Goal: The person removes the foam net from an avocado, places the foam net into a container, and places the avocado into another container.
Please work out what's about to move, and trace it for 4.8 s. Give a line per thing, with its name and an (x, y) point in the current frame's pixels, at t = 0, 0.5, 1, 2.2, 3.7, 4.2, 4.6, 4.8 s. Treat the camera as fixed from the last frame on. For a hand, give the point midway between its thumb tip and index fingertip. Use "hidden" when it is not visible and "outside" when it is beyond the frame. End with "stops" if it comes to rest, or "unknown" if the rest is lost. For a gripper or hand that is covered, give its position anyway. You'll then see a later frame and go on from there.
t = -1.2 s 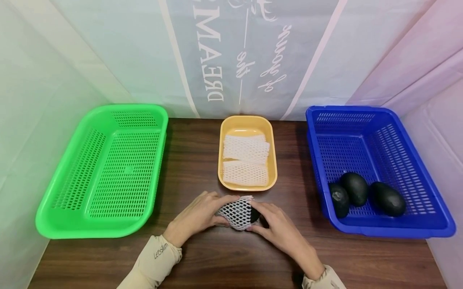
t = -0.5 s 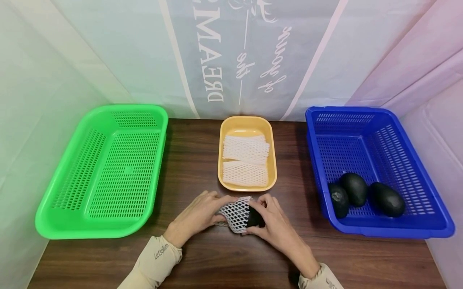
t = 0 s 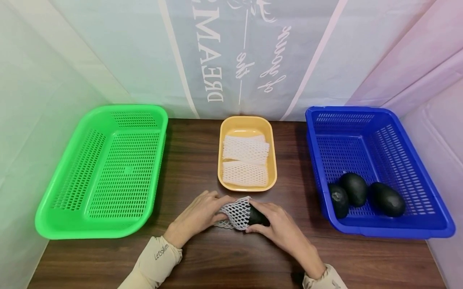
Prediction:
dark green avocado: (252, 214) (258, 212) (263, 205) (312, 182) (357, 180) stops
white foam net sleeve: (233, 214) (233, 211) (228, 204) (221, 179) (230, 138) (248, 129) stops
left hand: (235, 211) (234, 208) (224, 201) (212, 175) (221, 135) (241, 125) (246, 130) (247, 131)
right hand: (251, 217) (257, 213) (270, 208) (322, 185) (368, 180) (367, 183) stops

